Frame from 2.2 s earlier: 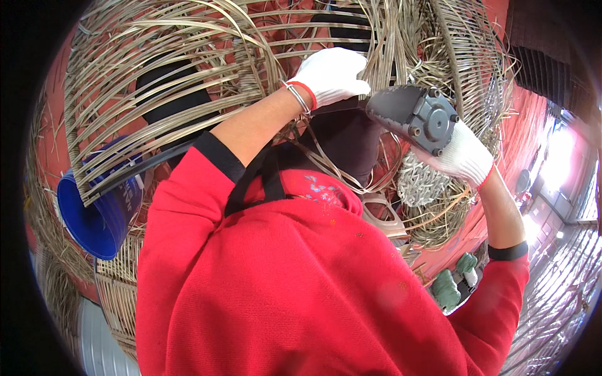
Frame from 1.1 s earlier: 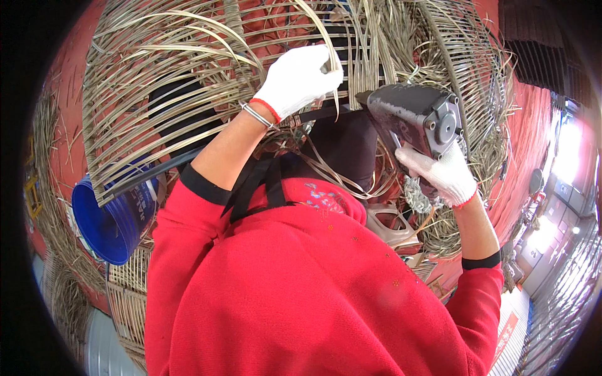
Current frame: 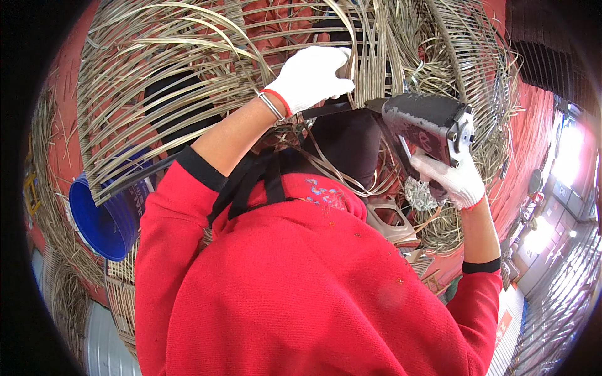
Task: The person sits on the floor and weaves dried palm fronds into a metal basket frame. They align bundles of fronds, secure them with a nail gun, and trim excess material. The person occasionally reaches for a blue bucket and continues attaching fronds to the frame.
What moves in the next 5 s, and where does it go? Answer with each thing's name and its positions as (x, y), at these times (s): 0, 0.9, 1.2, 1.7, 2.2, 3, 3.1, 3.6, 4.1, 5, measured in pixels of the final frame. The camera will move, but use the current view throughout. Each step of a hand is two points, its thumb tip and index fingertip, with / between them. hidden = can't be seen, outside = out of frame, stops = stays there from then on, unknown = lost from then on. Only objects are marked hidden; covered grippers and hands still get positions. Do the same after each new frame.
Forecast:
gray pneumatic nail gun: (425, 130) (411, 124) (410, 123) (408, 116) (450, 163) (426, 168) (431, 178) stops
metal frame with woven strips: (218, 80) (218, 80) (218, 80) (218, 80) (229, 25) outside outside outside outside outside
single dried frond strip: (346, 23) (361, 31) (361, 31) (353, 22) hidden hidden hidden hidden hidden hidden
bundle of dried frond strips: hidden hidden hidden hidden hidden hidden hidden (378, 47) (387, 58) (444, 60)
left hand: (351, 84)/(341, 78) (358, 82)/(354, 71) (358, 82)/(356, 69) (360, 81)/(356, 68) (331, 104)/(332, 75) (295, 114)/(312, 100) (293, 115)/(310, 103) (293, 134)/(298, 119) (287, 135)/(294, 118) (300, 116)/(309, 104)
right hand: (413, 161)/(414, 131) (404, 159)/(408, 127) (404, 157)/(407, 124) (403, 149)/(400, 119) (436, 170)/(440, 167) (434, 156)/(443, 155) (421, 128)/(430, 123) (378, 65)/(382, 54) (387, 67)/(386, 64) (437, 60)/(428, 62)

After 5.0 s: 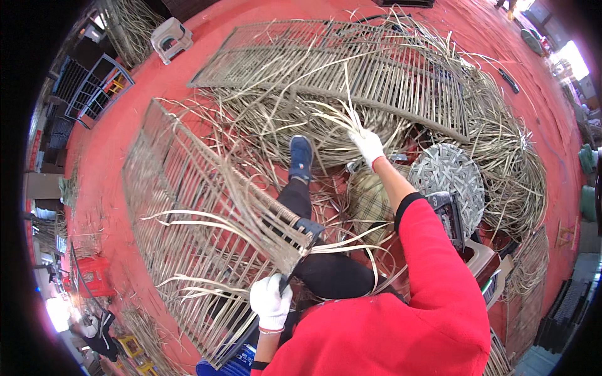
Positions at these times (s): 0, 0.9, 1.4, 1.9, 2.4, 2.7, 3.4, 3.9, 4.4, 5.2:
metal frame with woven strips: (202, 226) (199, 226) (205, 243) stops
bundle of dried frond strips: (352, 122) (327, 151) (321, 224) (208, 358) (118, 302) (146, 297) outside (105, 327) (72, 197) (215, 313)
left hand: (286, 284)/(282, 277) (293, 282)/(276, 264) (294, 188)/(317, 191) unknown
right hand: (344, 135)/(348, 138) (347, 172)/(350, 163) (334, 257)/(344, 239) (270, 349)/(262, 321) (234, 335)/(221, 298) (276, 58)/(273, 33) outside (184, 276)/(195, 246) (106, 190)/(140, 209) (137, 255)/(150, 260)

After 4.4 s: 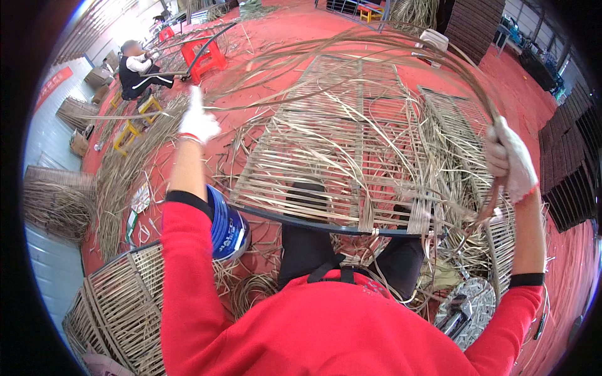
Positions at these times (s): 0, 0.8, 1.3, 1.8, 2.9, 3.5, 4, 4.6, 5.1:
bundle of dried frond strips: (442, 58) (343, 189) (350, 198) (349, 189) (352, 184) (355, 187) (347, 174) (351, 185) (350, 188)
left hand: (189, 87)/(210, 90) (343, 162)/(351, 169) (336, 154)/(341, 163) (331, 137)/(339, 137) (321, 142)/(328, 142) (336, 139)/(340, 141) (336, 133)/(341, 125) (340, 150)/(345, 154) (365, 212)/(368, 208)
right hand: (499, 119)/(493, 137) (375, 106)/(361, 117) (400, 229)/(393, 235) (370, 211)/(364, 207) (394, 227)/(386, 234) (384, 213)/(361, 216) (349, 229)/(358, 186) (356, 205)/(349, 217) (350, 214)/(344, 213)

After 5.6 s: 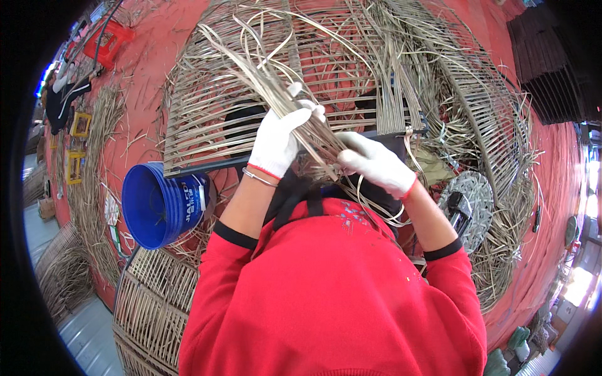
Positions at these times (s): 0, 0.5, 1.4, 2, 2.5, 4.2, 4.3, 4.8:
bundle of dried frond strips: (287, 105) (299, 111) (272, 105) (312, 110) (313, 115) (317, 102) (318, 101) (327, 94)
left hand: (307, 111)/(304, 88) (323, 123)/(333, 121) (288, 104)/(302, 105) (349, 140)/(355, 139) (347, 142)/(350, 143) (353, 137)/(349, 135) (353, 136)/(350, 135) (358, 132)/(357, 132)
right hand: (335, 155)/(330, 143) (349, 152)/(330, 160) (390, 130)/(391, 155) (312, 54)/(306, 69) (292, 60)/(296, 66) (359, 170)/(362, 180) (359, 169)/(362, 178) (356, 153)/(363, 151)

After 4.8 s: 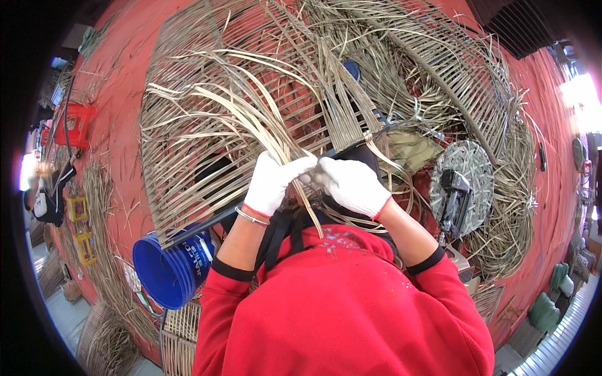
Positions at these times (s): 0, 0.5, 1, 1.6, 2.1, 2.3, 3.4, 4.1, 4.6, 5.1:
gray pneumatic nail gun: (454, 197) (453, 193) (455, 191) (428, 160) (390, 150) (385, 151) (378, 144) (374, 138) (371, 140) (369, 147)
bundle of dried frond strips: (268, 132) (300, 108) (303, 111) (313, 106) (321, 98) (321, 99) (324, 101) (316, 95) (318, 100) (321, 100)
left hand: (311, 160)/(312, 159) (327, 145)/(313, 151) (332, 146)/(317, 152) (340, 142)/(324, 143) (340, 140)/(330, 144) (340, 140)/(331, 143) (345, 137)/(329, 146) (339, 132)/(323, 134) (343, 136)/(325, 138) (343, 136)/(327, 138)
right hand: (318, 179)/(326, 173) (453, 198)/(469, 192) (447, 210)/(465, 197) (419, 192)/(425, 166) (387, 181)/(391, 159) (383, 180)/(385, 160) (384, 171)/(381, 152) (384, 170)/(384, 156) (380, 172)/(381, 157) (383, 170)/(377, 155)

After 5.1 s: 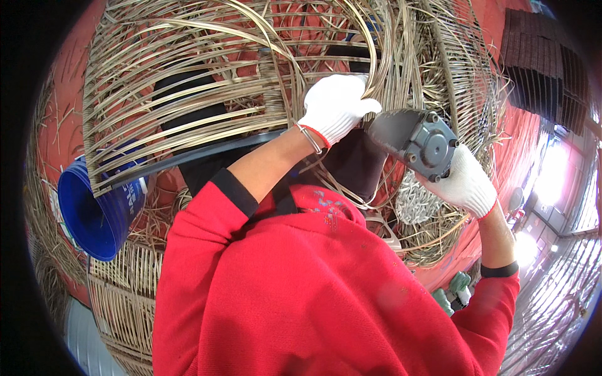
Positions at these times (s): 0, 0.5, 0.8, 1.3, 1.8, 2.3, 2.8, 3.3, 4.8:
gray pneumatic nail gun: (414, 143) (413, 137) (424, 133) (413, 133) (403, 140) (435, 141) (416, 141) (430, 145) (416, 142)
bundle of dried frond strips: (373, 56) (371, 51) (371, 55) (372, 54) (372, 55) (313, 67) (316, 77) (334, 122) (370, 49)
left hand: (380, 107)/(354, 97) (377, 108)/(349, 95) (373, 105)/(356, 88) (370, 104)/(355, 88) (368, 103)/(356, 90) (345, 75)/(357, 101) (351, 82)/(352, 94) (382, 184)/(383, 167) (372, 101)/(344, 89)
right hand: (422, 175)/(417, 154) (419, 175)/(416, 152) (426, 176)/(422, 153) (419, 173)/(416, 151) (419, 172)/(411, 150) (414, 178)/(417, 155) (389, 191)/(394, 159) (402, 204)/(398, 163) (410, 181)/(409, 158)

